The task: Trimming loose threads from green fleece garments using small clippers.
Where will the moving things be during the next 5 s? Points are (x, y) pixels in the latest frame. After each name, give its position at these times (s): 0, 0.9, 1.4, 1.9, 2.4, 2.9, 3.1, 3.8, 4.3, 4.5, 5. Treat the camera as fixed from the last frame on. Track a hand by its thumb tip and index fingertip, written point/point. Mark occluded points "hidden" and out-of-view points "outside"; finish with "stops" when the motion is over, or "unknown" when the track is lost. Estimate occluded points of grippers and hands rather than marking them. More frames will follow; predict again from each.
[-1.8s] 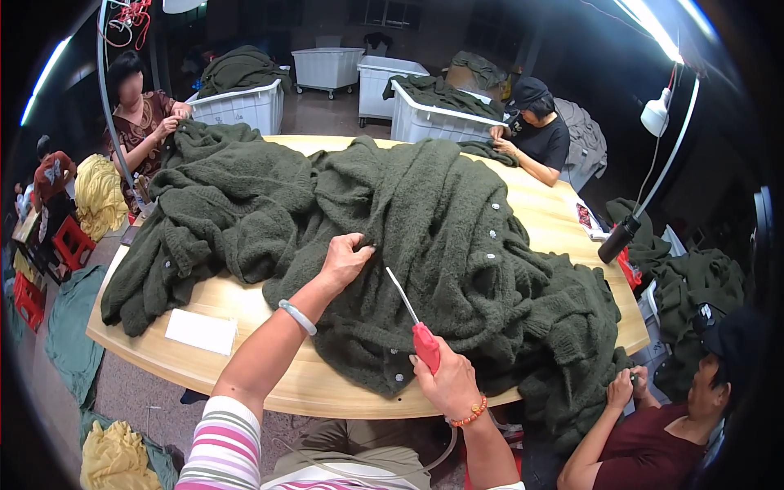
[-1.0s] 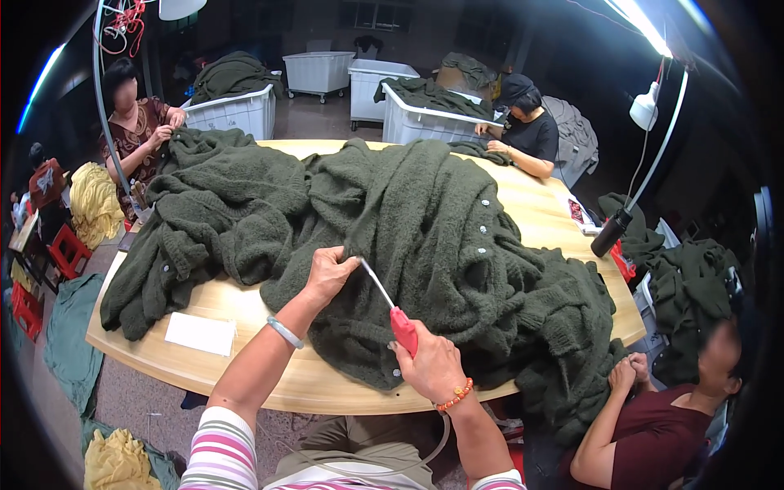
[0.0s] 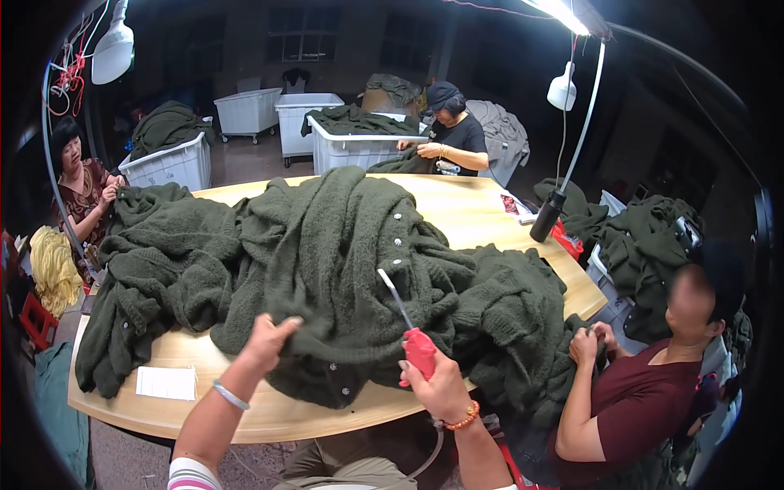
red-handled thread trimming tool: (418, 347) (426, 356) (431, 371) (423, 386) (439, 366) (441, 351) (442, 347) (436, 338) (419, 386) (432, 395) (420, 403)
green fleece cardigan: (337, 263) (299, 252) (313, 268) (315, 268) (320, 267) (329, 254) (327, 249) (322, 254) (313, 270) (310, 273) (306, 271)
left hand: (294, 317)/(292, 312) (324, 282)/(323, 256) (355, 353)/(357, 334) (378, 314)/(380, 309) (397, 284)/(397, 274) (394, 269)/(388, 264) (401, 259)/(406, 242) (385, 261)/(395, 250) (377, 318)/(378, 309) (372, 319)/(374, 315) (343, 339)/(347, 327)
right hand: (407, 367)/(409, 348) (412, 372)/(416, 359) (423, 386)/(427, 368) (421, 401)/(427, 386) (431, 383)/(440, 368) (432, 368)/(442, 356) (435, 362)/(443, 349) (429, 355)/(440, 345) (420, 404)/(427, 386) (426, 411)/(434, 396) (417, 419)/(425, 403)

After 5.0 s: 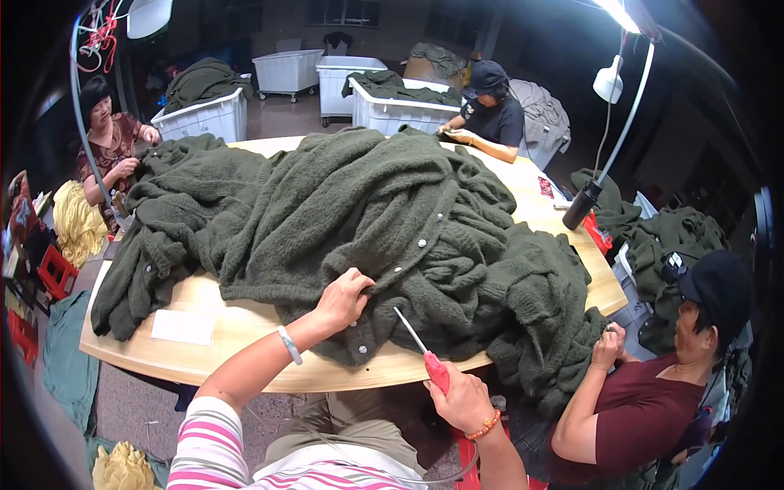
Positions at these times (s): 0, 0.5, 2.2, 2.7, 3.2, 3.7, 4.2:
red-handled thread trimming tool: (435, 369) (443, 368) hidden (530, 359) (514, 364) (453, 353) (410, 344)
green fleece cardigan: (339, 224) (329, 208) (540, 240) (549, 275) (530, 282) stops
green fleece cardigan: hidden hidden (372, 203) (372, 203) (403, 243) (365, 248) (366, 246)
left hand: (368, 296)/(373, 284) (292, 265)/(285, 257) (521, 237)/(526, 226) (470, 275)/(479, 243) (385, 285)/(409, 253) (315, 306)/(301, 303) (356, 271)/(317, 258)
right hand: (430, 385)/(439, 370) (434, 384)/(441, 369) (553, 266)/(560, 243) (517, 373)/(531, 354) (505, 375)/(513, 355) (443, 369)/(450, 343) (406, 362)/(409, 336)

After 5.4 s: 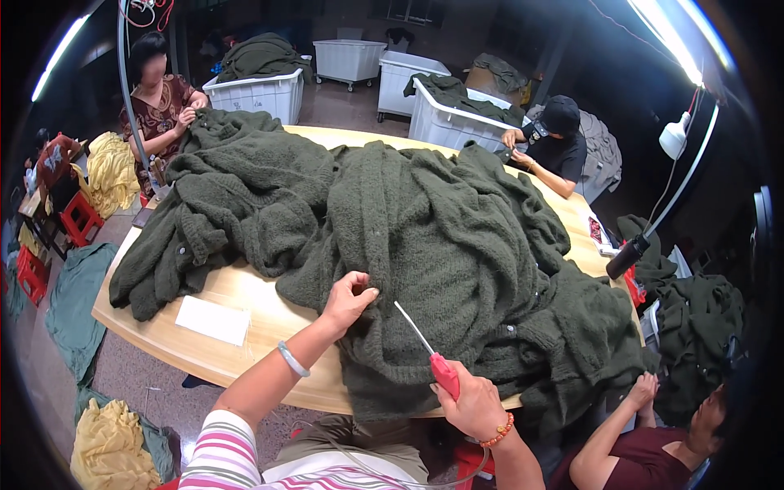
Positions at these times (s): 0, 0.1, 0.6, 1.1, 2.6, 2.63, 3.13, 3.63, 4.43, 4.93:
red-handled thread trimming tool: (443, 371) (443, 370) (454, 360) (459, 347) (420, 317) (420, 318) (444, 333) (413, 364) (513, 366) (483, 390)
green fleece cardigan: (423, 260) (425, 259) (428, 253) (426, 258) (422, 255) (422, 256) (418, 258) (421, 251) (388, 248) (384, 246)
left hand: (377, 289)/(372, 280) (383, 278)/(369, 268) (394, 240)/(392, 248) (378, 251)/(376, 250) (366, 245)/(367, 249) (366, 245)/(366, 249) (337, 222)/(334, 218) (334, 272)/(337, 273) (258, 243)/(253, 225) (414, 304)/(413, 294)
right hand: (436, 388)/(444, 364) (437, 387)/(444, 363) (447, 377)/(455, 356) (451, 364)/(460, 344) (420, 336)/(431, 320) (420, 337)/(431, 321) (436, 352)/(445, 331) (414, 386)/(423, 365) (504, 380)/(510, 361) (473, 403)/(483, 383)

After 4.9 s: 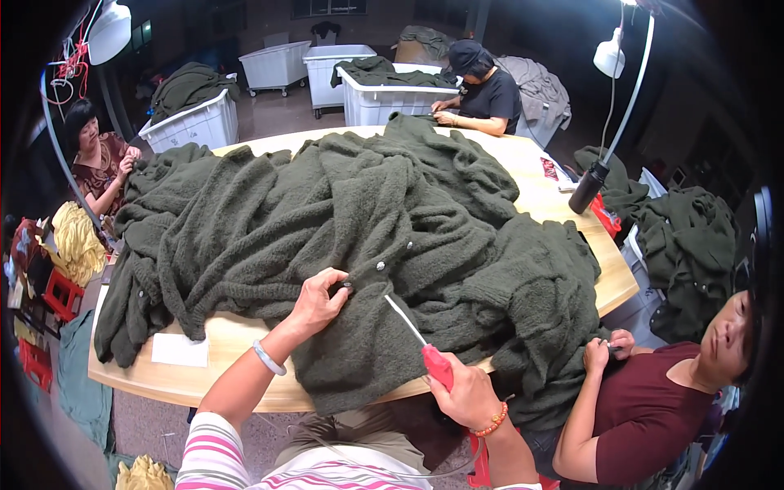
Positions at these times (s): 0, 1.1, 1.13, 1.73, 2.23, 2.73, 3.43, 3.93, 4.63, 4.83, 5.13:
red-handled thread trimming tool: (436, 363) (429, 360) (425, 360) (434, 346) (422, 342) (415, 349) (408, 365) (421, 356) (433, 334) (434, 339) (439, 354)
green fleece cardigan: (312, 239) (298, 239) (299, 239) (300, 234) (300, 232) (292, 235) (281, 238) (281, 233) (210, 218) (190, 221) (190, 221)
left hand: (348, 289)/(345, 279) (355, 270)/(363, 265) (352, 268)/(362, 264) (373, 269)/(377, 247) (364, 265)/(365, 257) (351, 267)/(359, 263) (345, 301)/(344, 293) (341, 302)/(337, 299) (124, 229)/(121, 230) (171, 228)/(166, 220) (145, 374)/(248, 295)
right hand: (428, 378)/(435, 355) (422, 377)/(429, 355) (420, 376)/(428, 356) (425, 363)/(433, 343) (417, 358)/(427, 341) (411, 363)/(422, 347) (405, 382)/(414, 365) (413, 372)/(421, 355) (421, 351)/(429, 334) (423, 358)/(431, 339) (425, 370)/(432, 356)

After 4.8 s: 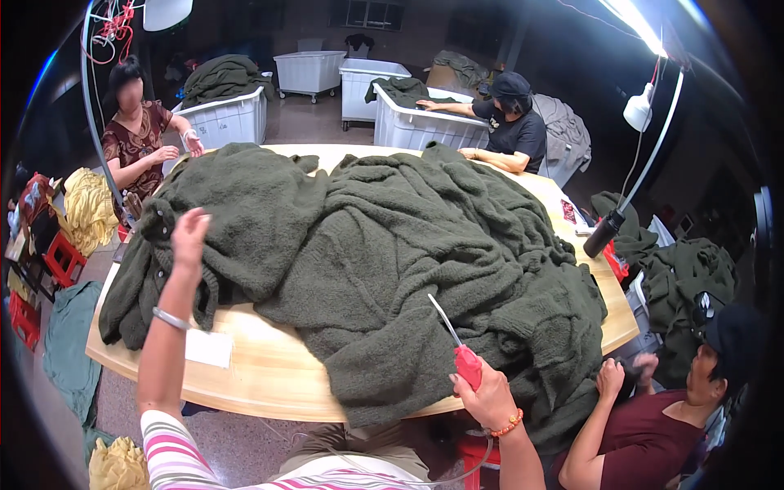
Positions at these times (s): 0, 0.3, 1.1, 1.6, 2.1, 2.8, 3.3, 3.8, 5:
red-handled thread trimming tool: (467, 363) (470, 377) (476, 387) (475, 383) (484, 380) (516, 371) (487, 376) (424, 350) (505, 376)
green fleece cardigan: (414, 233) (414, 233) (414, 233) (414, 233) (414, 233) (450, 258) (395, 281) (404, 270) (432, 255)
left hand: (207, 218)/(202, 209) (252, 399)/(363, 315) outside outside (443, 281)/(449, 264) (425, 380)/(438, 370) (327, 320)/(327, 319) (282, 268)/(290, 261) (435, 312)/(435, 297)
right hand: (456, 379)/(463, 363) (456, 390)/(462, 378) (462, 400)/(467, 384) (461, 395)/(466, 380) (471, 391)/(477, 377) (503, 378)/(504, 371) (468, 387)/(476, 370) (418, 369)/(435, 343) (488, 380)/(484, 383)

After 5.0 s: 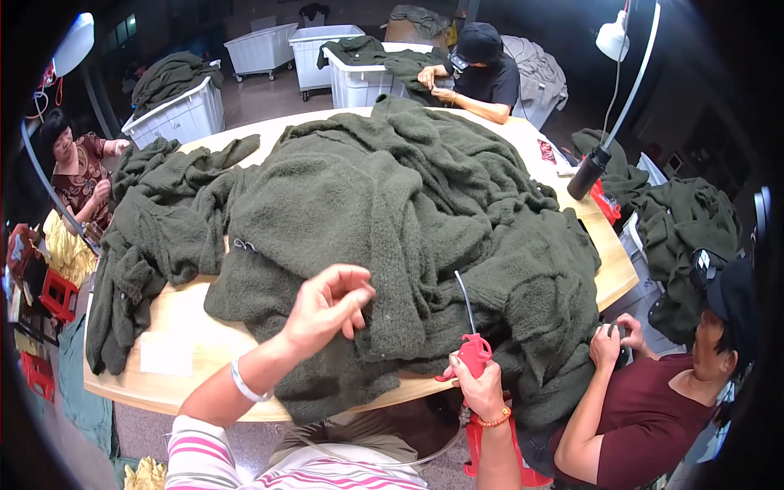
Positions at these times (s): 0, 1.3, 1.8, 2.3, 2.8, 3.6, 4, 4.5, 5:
red-handled thread trimming tool: (474, 354) (444, 402) (440, 374) (444, 393) (448, 404) (431, 396) (450, 392) (443, 404) (435, 396)
left hand: (365, 295)/(367, 276) (388, 302)/(395, 305) (384, 301)/(391, 305) (385, 311)/(388, 320) (387, 302)/(379, 317) (378, 306)/(375, 320) (375, 307)/(380, 308) (379, 308)/(380, 313) (377, 321)/(382, 321)
right hand: (454, 360)/(451, 363) (431, 416)/(442, 406) (427, 389)/(441, 378) (433, 407)/(442, 395) (436, 419)/(444, 405) (420, 413)/(431, 393) (437, 407)/(445, 393) (431, 420)/(444, 405) (426, 412)/(441, 400)

